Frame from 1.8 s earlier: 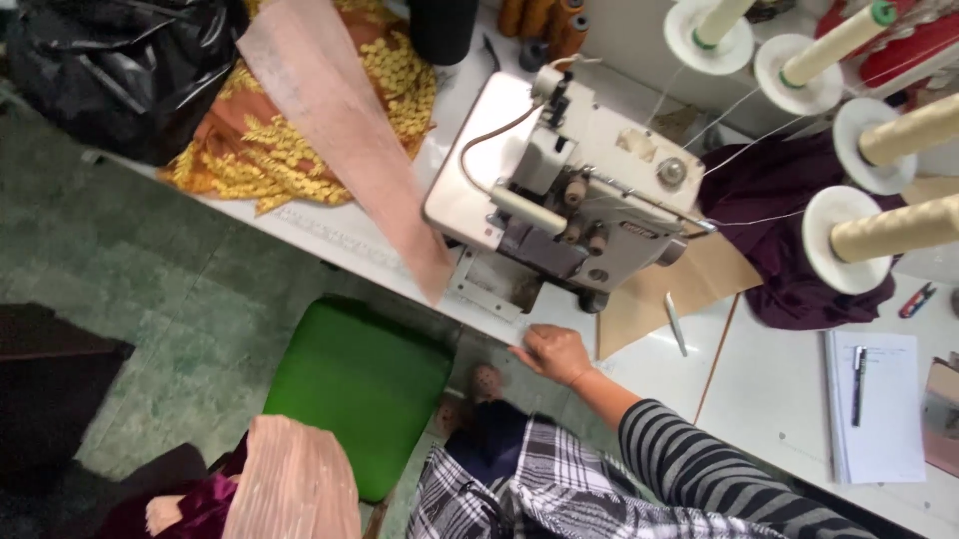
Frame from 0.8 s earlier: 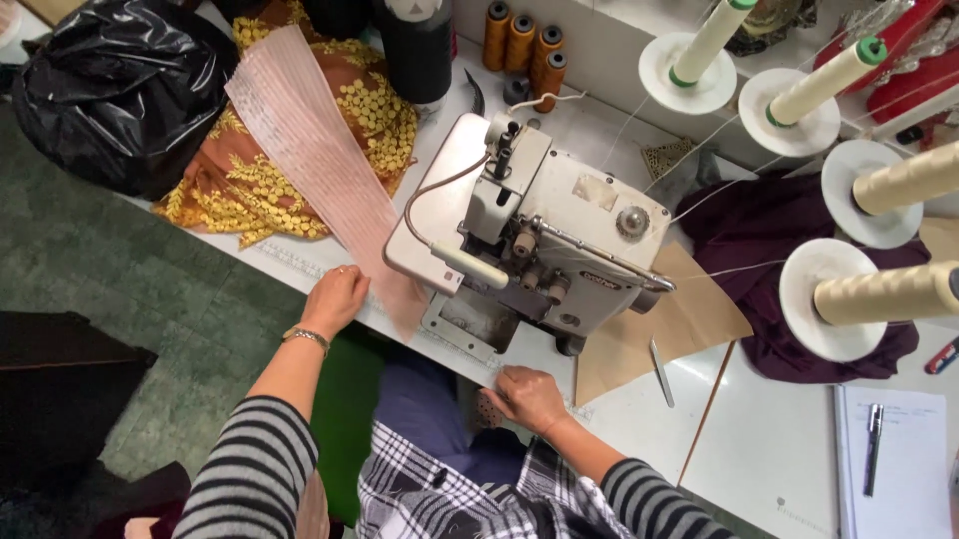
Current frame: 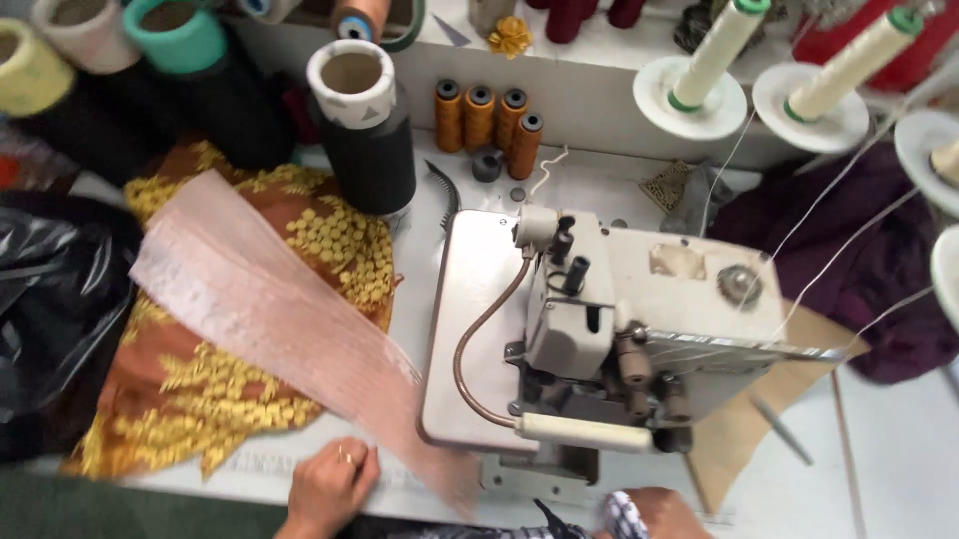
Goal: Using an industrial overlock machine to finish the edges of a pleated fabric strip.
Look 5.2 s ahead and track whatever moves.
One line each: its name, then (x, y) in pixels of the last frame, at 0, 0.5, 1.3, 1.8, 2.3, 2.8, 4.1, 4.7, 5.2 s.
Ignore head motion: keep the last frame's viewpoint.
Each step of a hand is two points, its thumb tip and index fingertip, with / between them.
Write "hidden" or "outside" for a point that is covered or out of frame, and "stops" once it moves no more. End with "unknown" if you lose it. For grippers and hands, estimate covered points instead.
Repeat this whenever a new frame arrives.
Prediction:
left hand: (370, 446)/(358, 465) (341, 433)/(365, 437) (476, 287)/(479, 283) (482, 311)/(494, 297) (477, 301)/(513, 288) (417, 378)/(427, 358) (371, 515)/(378, 454) (416, 462)/(420, 445) (419, 448)/(422, 440)
right hand: (595, 529)/(623, 529) (614, 478)/(631, 512) (565, 466)/(585, 505) (562, 463)/(581, 503) (560, 461)/(578, 500) (560, 461)/(579, 501) (569, 438)/(577, 474) (567, 454)/(575, 492) (555, 477)/(560, 513)

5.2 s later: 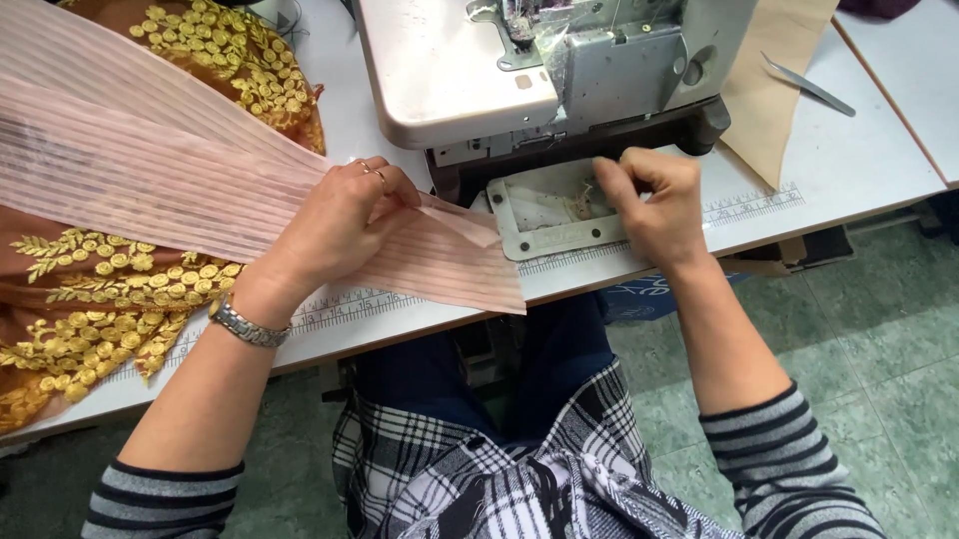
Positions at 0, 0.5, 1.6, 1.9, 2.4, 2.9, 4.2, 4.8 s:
pink pleated fabric strip: (202, 192) (178, 189) (182, 211) (275, 200) (289, 196) (288, 183) (375, 167) (343, 166)
left hand: (412, 221)/(411, 209) (393, 213)/(392, 205) (409, 221)/(400, 124) (465, 152)/(497, 73) (461, 125)/(502, 79) (445, 109)/(488, 70) (415, 139)/(398, 81) (400, 47)/outside
right hand: (593, 160)/(616, 209) (490, 263)/(492, 221) (527, 109)/(506, 104) (540, 123)/(518, 109) (615, 52)/(589, 44) (593, 62)/(563, 52) (606, 48)/(584, 69) (534, 80)/(530, 40)

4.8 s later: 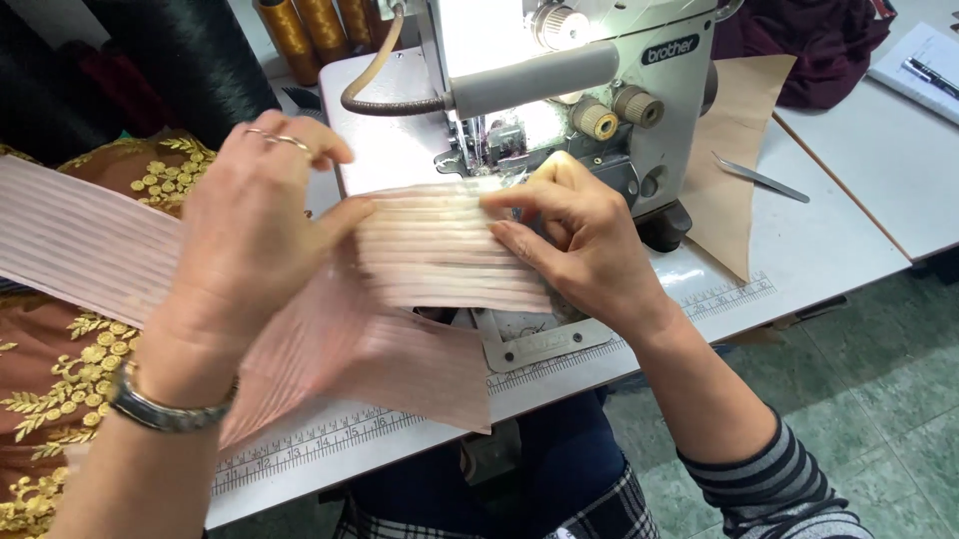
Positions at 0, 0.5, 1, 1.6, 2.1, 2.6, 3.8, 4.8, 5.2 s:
pink pleated fabric strip: (322, 307) (312, 288) (314, 256) (280, 277) (287, 262) (293, 260) (298, 262) (299, 259) (335, 225)
left hand: (371, 205)/(348, 169) (333, 200)/(324, 196) (317, 167)/(319, 170) (440, 250)/(464, 204) (460, 236)/(473, 191) (453, 236)/(467, 181) (468, 246)/(483, 193) (468, 245)/(485, 192) (464, 238)/(496, 197)
right hand: (494, 229)/(486, 198) (492, 231)/(484, 209) (502, 223)/(482, 206) (525, 209)/(508, 204) (562, 221)/(523, 206) (572, 232)/(526, 212) (563, 259)/(519, 215) (562, 255)/(518, 211) (694, 195)/(681, 182)

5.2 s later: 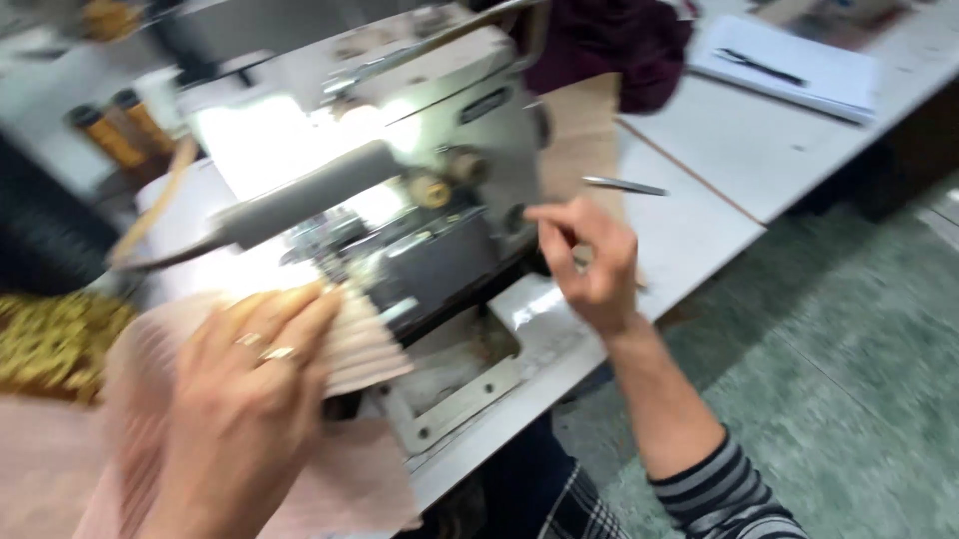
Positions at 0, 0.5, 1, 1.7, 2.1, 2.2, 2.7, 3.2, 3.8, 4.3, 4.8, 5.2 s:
pink pleated fabric strip: (142, 389) (200, 318) (198, 325) (101, 444) (98, 429) (99, 428) (102, 418) stops
brown paper pattern piece: (584, 157) (569, 183) (602, 158) (594, 167) stops
metal tweezers: (625, 186) (625, 186) (646, 175) (632, 185) stops
left hand: (315, 347)/(337, 296) (279, 337)/(325, 296) (290, 340)/(327, 296) (316, 358)/(319, 305) (318, 356)/(320, 299) (316, 356)/(318, 300) (326, 353)/(323, 303) (323, 347)/(320, 300) (324, 347)/(322, 304) (323, 347)/(322, 305) (321, 347)/(321, 303) (316, 343)/(321, 307)
right hand: (543, 232)/(527, 224) (594, 165)/(605, 133) (646, 136)/(652, 108) (409, 318)/(354, 308) (396, 327)/(349, 302) (394, 328)/(348, 301) (394, 328)/(352, 294) (391, 333)/(350, 295) (392, 337)/(352, 301) (389, 335)/(349, 296) (388, 335)/(350, 295) (393, 344)/(354, 302)

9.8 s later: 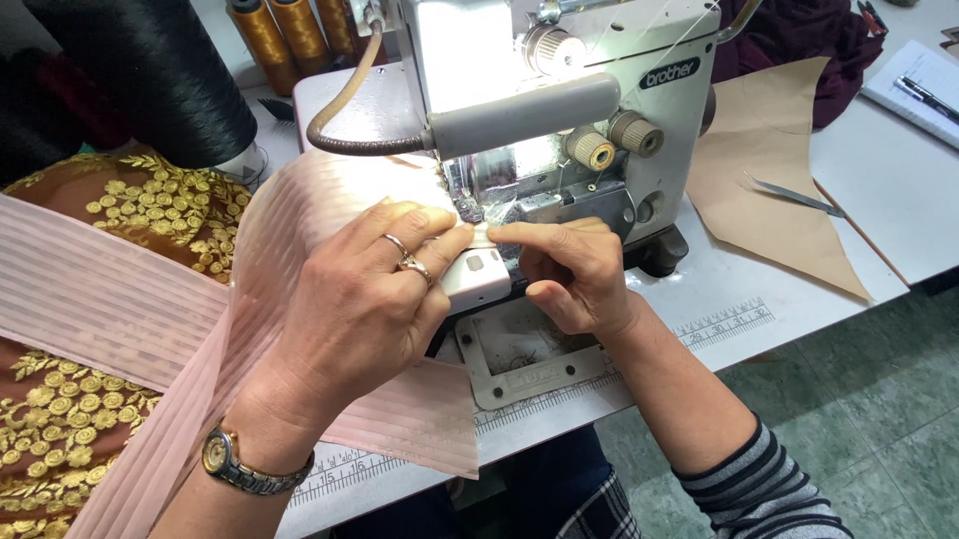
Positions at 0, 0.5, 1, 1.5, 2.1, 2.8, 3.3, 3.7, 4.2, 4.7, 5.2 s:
pink pleated fabric strip: (270, 264) (270, 263) (269, 263) (270, 264) (267, 263) (268, 259) (264, 268) (253, 302) stops
pink pleated fabric strip: (177, 314) (177, 314) (177, 314) (177, 314) (177, 314) (177, 314) (177, 314) (177, 314) (151, 330) (174, 411) (287, 436)
left hand: (439, 269)/(468, 229) (443, 270)/(472, 235) (442, 266)/(468, 229) (441, 270)/(469, 230) (438, 266)/(464, 227) (433, 264)/(460, 218) (429, 261)/(448, 208) (351, 329)/(366, 322) (358, 358)/(359, 327) (363, 435)/(357, 411) (324, 356)/(342, 267)
right hand: (534, 290)/(496, 232) (533, 291)/(494, 235) (532, 289)/(494, 230) (535, 291)/(498, 236) (538, 290)/(499, 237) (538, 290)/(499, 236) (534, 288)/(498, 234) (601, 294)/(557, 255) (479, 355)/(476, 331) (479, 407)/(475, 413) (468, 331)/(459, 323)

